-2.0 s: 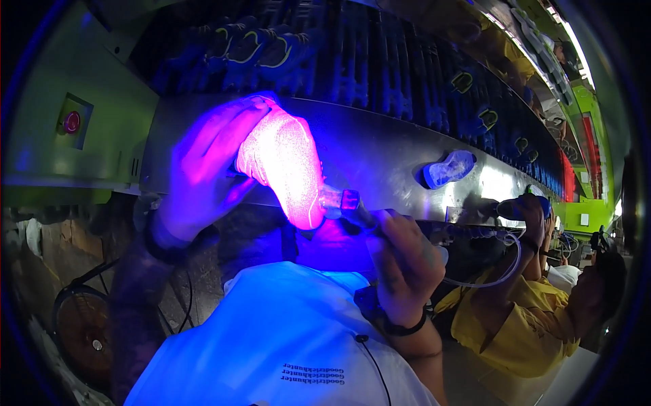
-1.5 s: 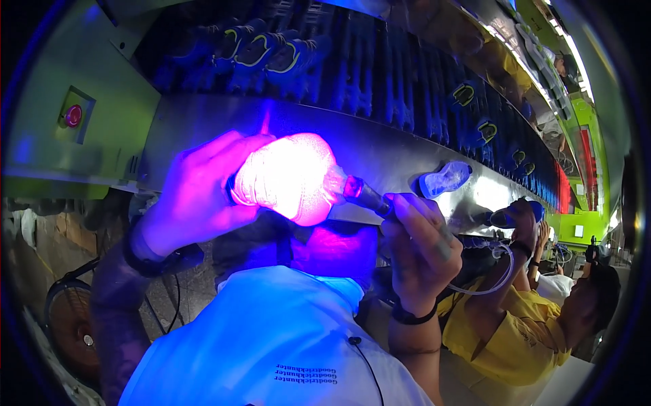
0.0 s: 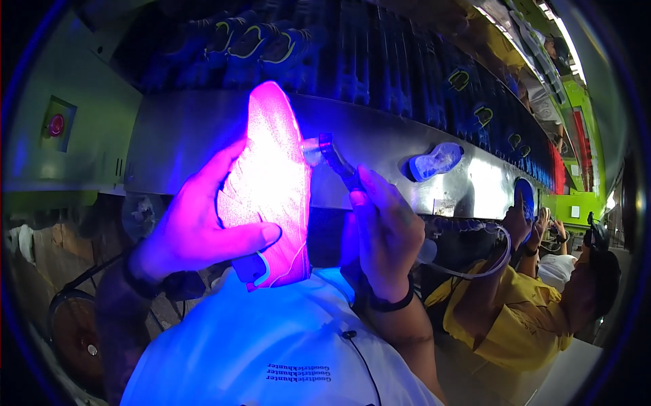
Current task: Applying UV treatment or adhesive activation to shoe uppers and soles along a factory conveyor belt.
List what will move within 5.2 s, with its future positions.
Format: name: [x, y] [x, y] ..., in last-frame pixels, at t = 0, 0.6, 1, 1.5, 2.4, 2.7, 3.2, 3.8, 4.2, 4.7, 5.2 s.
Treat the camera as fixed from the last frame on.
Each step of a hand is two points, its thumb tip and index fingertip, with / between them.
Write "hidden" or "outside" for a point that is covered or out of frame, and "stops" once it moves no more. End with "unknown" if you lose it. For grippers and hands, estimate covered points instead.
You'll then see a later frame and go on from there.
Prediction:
adhesive brush with hose: [341, 165] [324, 190] [328, 182] [321, 170] [314, 193] [309, 197] [313, 168] [381, 157] [378, 158] [378, 156] [343, 142]
blue shoe upper with green trim: [270, 185] [242, 156] [240, 152] [238, 172] [248, 205] [243, 208] [274, 161] [417, 73] [412, 78] stops
blue shoe upper with green trim: [282, 48] [282, 48] [282, 48] [282, 48] [282, 48] [282, 48] [282, 48] [282, 48] [334, 56] [370, 63] [370, 63]
blue shoe upper with green trim: [249, 42] [249, 42] [249, 42] [249, 42] [249, 42] [249, 42] [249, 42] [249, 42] [249, 42] [329, 27] [242, 83]
left hand: [275, 234]/[265, 144] [239, 150]/[238, 114] [221, 131]/[231, 119] [220, 187]/[220, 152] [225, 215]/[268, 219] [226, 214]/[272, 234] [249, 170]/[280, 185] [394, 85]/[396, 55] [334, 59]/[336, 34] [292, 52]/[285, 26] [245, 134]/[229, 85]
right hand: [353, 199]/[360, 171] [347, 221]/[345, 192] [354, 211]/[352, 185] [357, 192]/[353, 169] [351, 199]/[348, 180] [337, 210]/[336, 190] [329, 185]/[331, 163] [383, 170]/[387, 160] [379, 175]/[384, 164] [378, 174]/[381, 163] [348, 161]/[353, 141]

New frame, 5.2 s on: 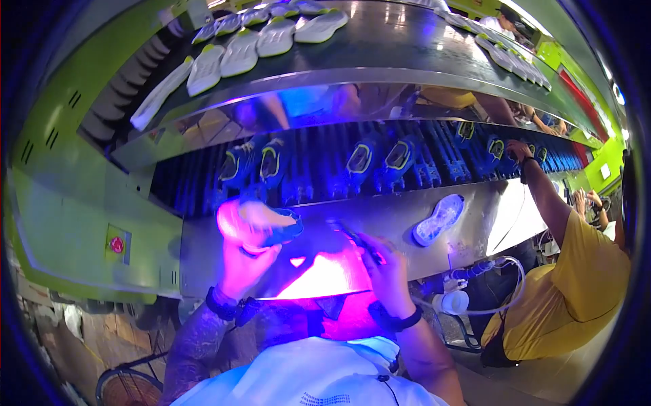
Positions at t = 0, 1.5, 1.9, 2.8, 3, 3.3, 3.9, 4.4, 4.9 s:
adhesive brush with hose: [354, 238] [295, 279] [299, 267] [291, 274] [302, 295] [292, 269] [292, 288] [294, 277] [287, 265]
blue shoe upper with green trim: [259, 225] [258, 299] [268, 305] [257, 292] [256, 290] [252, 290] [248, 274] [254, 260] [250, 265]
left hand: [278, 250]/[257, 216] [250, 313]/[247, 314] [259, 314]/[254, 317] [246, 303]/[244, 305] [244, 300]/[244, 300] [243, 298]/[238, 298] [230, 271]/[233, 257] [236, 268]/[228, 232] [232, 281]/[225, 240]
right hand: [362, 251]/[361, 234] [307, 303]/[306, 279] [313, 289]/[313, 266] [307, 300]/[305, 276] [318, 308]/[312, 288] [307, 292]/[306, 270] [307, 309]/[302, 285] [309, 301]/[300, 277] [309, 284]/[296, 263]

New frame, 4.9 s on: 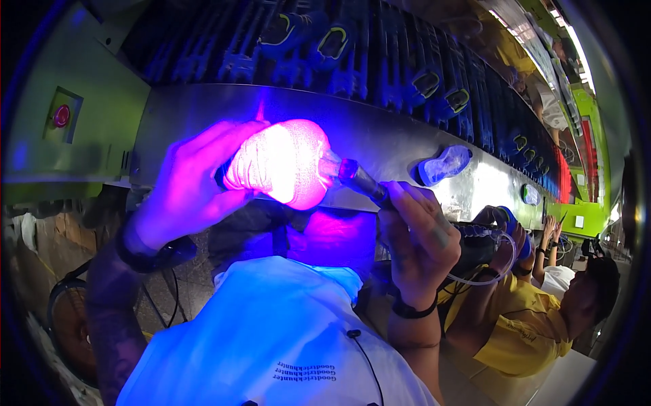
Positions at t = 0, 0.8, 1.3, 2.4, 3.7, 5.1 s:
adhesive brush with hose: [363, 183] [342, 174] [338, 171] [318, 151] [304, 161] [283, 153]
blue shoe upper with green trim: [282, 164] [276, 182] [266, 184] [248, 183] [233, 151] [229, 169]
left hand: [251, 186]/[264, 122] [271, 243]/[284, 173] [262, 235]/[274, 169] [238, 208]/[241, 140] [203, 121]/[216, 120] [200, 160]/[247, 169]
right hand: [382, 214]/[390, 186] [350, 212]/[359, 182] [344, 211]/[355, 179] [332, 192]/[338, 158] [339, 190]/[330, 161] [326, 172]/[310, 146]

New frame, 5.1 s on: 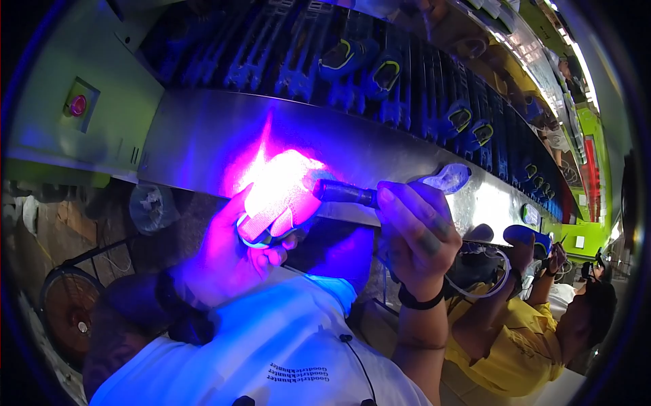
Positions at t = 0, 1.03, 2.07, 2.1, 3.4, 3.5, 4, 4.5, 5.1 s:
adhesive brush with hose: [348, 193] [342, 192] [407, 182] [407, 183] [308, 184] [316, 160] [311, 152] [299, 200] [297, 211]
blue shoe upper with green trim: [280, 197] [282, 202] [444, 110] stops
blue shoe upper with green trim: [386, 75] [386, 75] [404, 81] [406, 82] [406, 91] stops
blue shoe upper with green trim: [342, 56] [342, 56] [342, 56] [342, 56] [214, 195] [213, 206] [185, 200] [200, 198] [206, 197]
left hand: [247, 184]/[295, 196] [262, 198]/[304, 216] [397, 84]/[394, 56] [398, 87]/[397, 58] [228, 188]/[218, 174] [224, 203]/[225, 201] [211, 218]/[218, 225] [219, 197]/[222, 197] [215, 184]/[221, 177]
right hand: [383, 212]/[381, 192] [356, 214]/[357, 192] [405, 196]/[408, 186] [405, 197]/[408, 187] [315, 213]/[324, 181] [326, 194]/[337, 164] [326, 188]/[337, 156] [303, 231]/[315, 202] [308, 239]/[315, 209]

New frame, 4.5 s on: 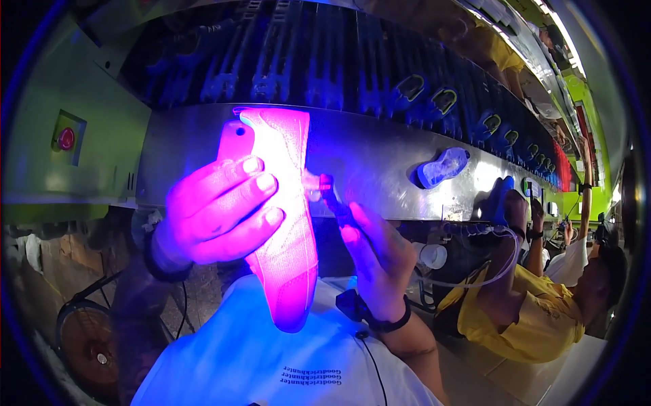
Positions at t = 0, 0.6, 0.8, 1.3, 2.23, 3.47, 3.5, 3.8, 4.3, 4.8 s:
adhesive brush with hose: [337, 205] [338, 215] [338, 222] [337, 216] [343, 189] [308, 197] [306, 186] [296, 189] [296, 198] [296, 182]
blue shoe upper with green trim: [279, 211] [274, 207] [269, 199] [266, 179] [263, 191] [241, 191] [240, 192] [230, 184] [222, 173] [222, 170]
left hand: [263, 212]/[275, 210] [256, 199]/[270, 191] [247, 194]/[262, 180] [245, 174]/[254, 127] [239, 230]/[248, 165] [241, 225]/[240, 155] [239, 227]/[238, 155] [228, 203]/[222, 146] [207, 163]/[206, 130] [189, 146]/[209, 143]
right hand: [344, 233]/[353, 205] [351, 240]/[356, 211] [354, 248]/[357, 218] [352, 248]/[355, 215] [357, 212]/[357, 185] [327, 218]/[327, 191] [325, 213]/[325, 184] [314, 214]/[313, 187] [316, 224]/[313, 200] [319, 206]/[315, 181]

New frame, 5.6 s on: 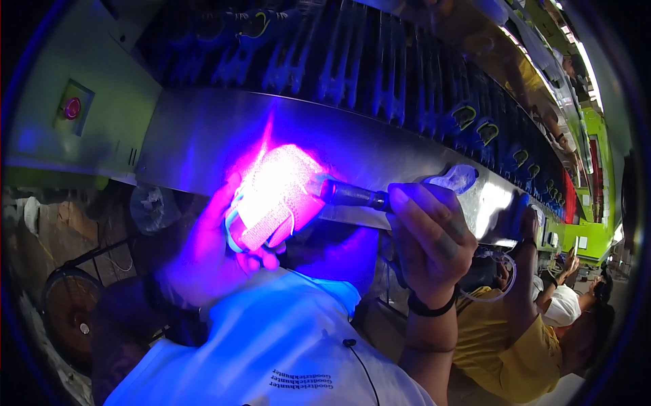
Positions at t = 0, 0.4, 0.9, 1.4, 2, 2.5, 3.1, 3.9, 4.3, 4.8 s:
adhesive brush with hose: [356, 196] [344, 199] [331, 207] [324, 190] [394, 169] [397, 178] [426, 194] [419, 186] [412, 164] [429, 187]
blue shoe upper with green trim: [277, 198] [274, 210] [259, 218] [264, 202] [415, 88] [432, 94] stops
blue shoe upper with green trim: [258, 24] [258, 24] [258, 24] [258, 24] [258, 24] [277, 26] [397, 60] [420, 87] stops
left hand: [224, 175]/[280, 202] [238, 205]/[285, 226] [237, 218]/[280, 232] [240, 193]/[278, 216] [417, 98]/[419, 67] [291, 30]/[286, 9] [378, 64]/[384, 33] [409, 198]/[398, 187] [408, 182]/[393, 179] [419, 201]/[404, 196]
right hand: [393, 213]/[393, 190] [380, 219]/[380, 196] [350, 223]/[353, 204] [347, 206]/[347, 183] [392, 185]/[399, 173] [395, 193]/[400, 179] [392, 233]/[418, 220] [443, 261]/[450, 256] [504, 239]/[515, 231] [428, 246]/[429, 238]

